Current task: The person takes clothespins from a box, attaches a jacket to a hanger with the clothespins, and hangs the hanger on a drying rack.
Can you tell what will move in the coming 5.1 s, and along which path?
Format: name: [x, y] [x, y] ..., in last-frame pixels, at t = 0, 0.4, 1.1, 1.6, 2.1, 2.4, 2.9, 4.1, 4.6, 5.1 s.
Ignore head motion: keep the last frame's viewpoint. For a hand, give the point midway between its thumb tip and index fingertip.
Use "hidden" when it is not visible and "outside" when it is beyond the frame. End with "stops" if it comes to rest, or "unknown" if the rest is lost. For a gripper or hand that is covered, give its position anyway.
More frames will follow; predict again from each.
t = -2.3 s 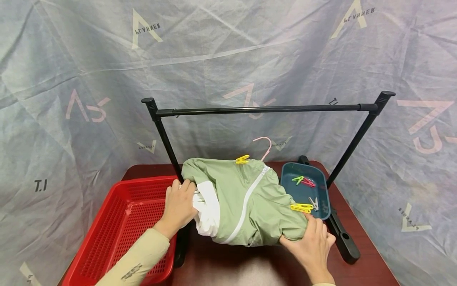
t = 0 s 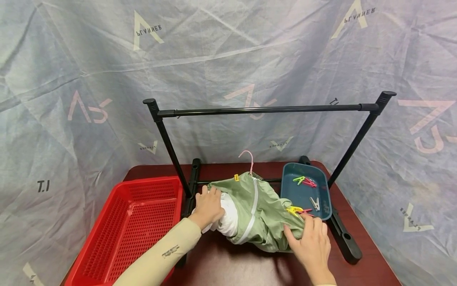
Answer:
green and white jacket pinned on a pink hanger: [253, 212] [253, 212] [255, 214] [255, 215] [254, 214] [253, 214] [253, 215] [255, 197] [255, 195] [255, 193]
left hand: [218, 203] [219, 200] [223, 193] [223, 193] [224, 193] [225, 193] [227, 192] [226, 189] [229, 189] [230, 191]

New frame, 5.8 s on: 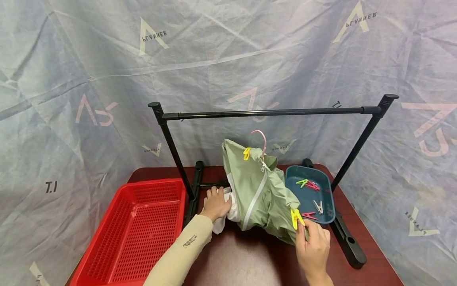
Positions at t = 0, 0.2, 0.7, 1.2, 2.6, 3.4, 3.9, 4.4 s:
left hand: [227, 192] [225, 192] [216, 187] [205, 178] [176, 157] stops

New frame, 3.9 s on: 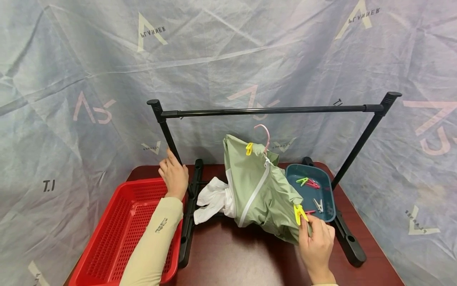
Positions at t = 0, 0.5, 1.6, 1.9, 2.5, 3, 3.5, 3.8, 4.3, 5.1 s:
green and white jacket pinned on a pink hanger: [258, 190] [258, 187] [258, 179] stops
right hand: [304, 219] [305, 215] [309, 205] [309, 200] [307, 196] [304, 195] [302, 196] stops

